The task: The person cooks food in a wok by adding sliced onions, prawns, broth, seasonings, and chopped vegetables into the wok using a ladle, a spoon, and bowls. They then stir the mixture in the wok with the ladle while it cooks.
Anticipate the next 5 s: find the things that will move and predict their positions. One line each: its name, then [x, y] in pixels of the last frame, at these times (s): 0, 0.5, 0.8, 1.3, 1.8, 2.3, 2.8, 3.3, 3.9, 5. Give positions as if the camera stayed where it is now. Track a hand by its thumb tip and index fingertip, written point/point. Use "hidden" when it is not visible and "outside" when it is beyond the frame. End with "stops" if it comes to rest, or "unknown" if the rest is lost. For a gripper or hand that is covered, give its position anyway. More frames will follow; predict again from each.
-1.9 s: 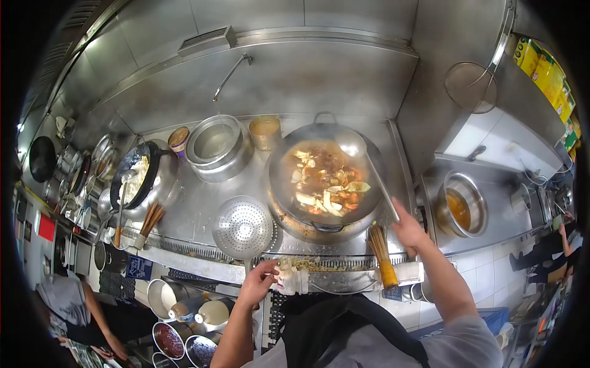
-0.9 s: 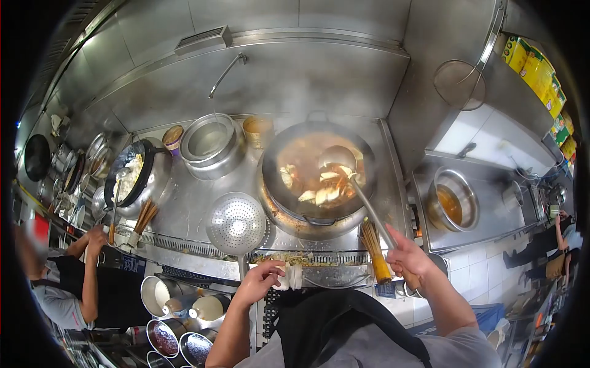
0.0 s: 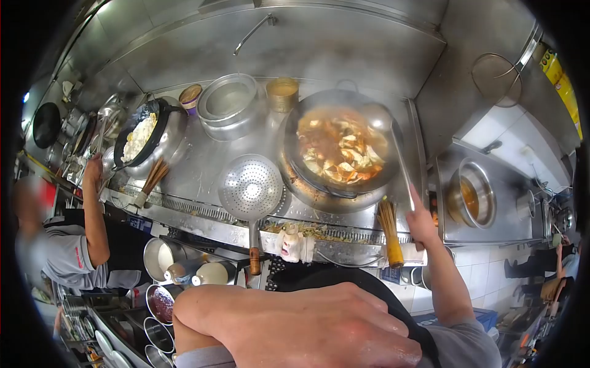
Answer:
long steel ladle with wooden handle: [402, 164] [363, 175] [382, 170] [399, 185] [388, 198] [363, 171] [372, 164] [382, 183] [373, 180] [366, 188]
left hand: outside outside [345, 293]/[354, 282] [344, 230]/[344, 224] [349, 195]/[346, 197] stops
right hand: [408, 216]/[412, 187] [386, 208]/[377, 192] [398, 226]/[397, 197] [420, 248]/[422, 218] [416, 263]/[415, 235] [389, 229]/[381, 197] [386, 217]/[387, 189] [376, 228]/[387, 205] [387, 222]/[383, 198] [385, 212]/[377, 195]

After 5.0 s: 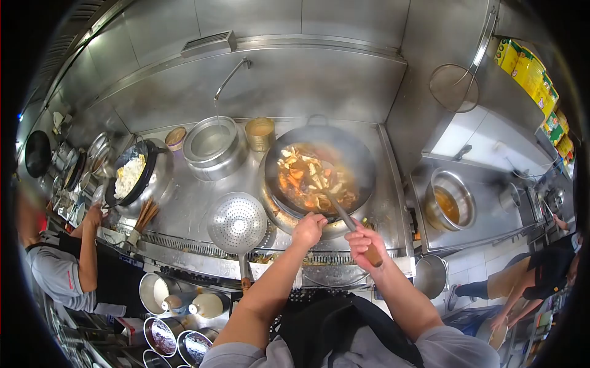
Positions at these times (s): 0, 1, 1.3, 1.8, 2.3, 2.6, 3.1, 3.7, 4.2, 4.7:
long steel ladle with wooden handle: [339, 210] [360, 184] [337, 204] [346, 194] [367, 200] [354, 197] [346, 210] [399, 235] [398, 247] [398, 247]
left hand: [325, 221]/[323, 222] [322, 225]/[323, 219] [299, 275]/[304, 268] [278, 315]/[279, 311] [277, 312]/[278, 310] [279, 310]/[281, 307] [278, 317]/[281, 313] [278, 319]/[283, 313] [305, 317]/[304, 317] [297, 344]/[294, 344]
right hand: [359, 228]/[351, 215] [363, 223]/[369, 197] [342, 231]/[342, 215] [373, 229]/[364, 210] [391, 243]/[385, 219] [360, 231]/[362, 212] [367, 257]/[366, 230] [398, 282]/[407, 259] [389, 297]/[387, 296] [359, 291]/[362, 289]

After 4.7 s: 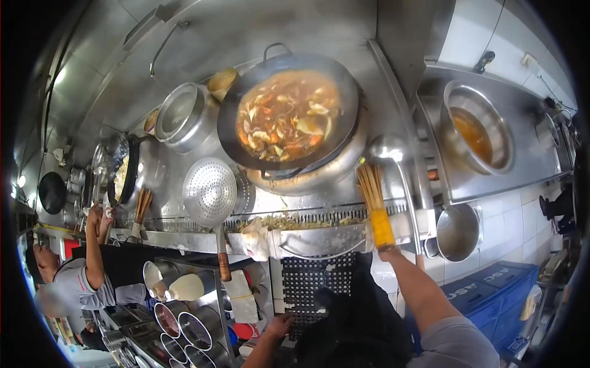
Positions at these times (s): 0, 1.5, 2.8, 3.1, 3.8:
long steel ladle with wooden handle: [408, 198] [408, 198] [408, 198] [408, 200] [350, 107]
left hand: [293, 320]/[292, 319] [292, 175]/[292, 169] [292, 177]/[288, 176] [291, 176]/[288, 176] outside
right hand: [373, 249]/[377, 245] [378, 251]/[383, 250] [382, 274]/[377, 269] [412, 254]/[423, 246] [353, 173]/[363, 138]

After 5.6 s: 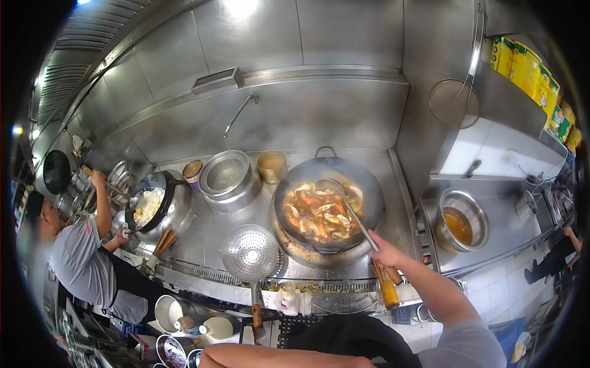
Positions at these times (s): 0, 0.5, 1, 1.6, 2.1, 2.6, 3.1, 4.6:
long steel ladle with wooden handle: [358, 222] [358, 217] [359, 212] [361, 235] [351, 231] stops

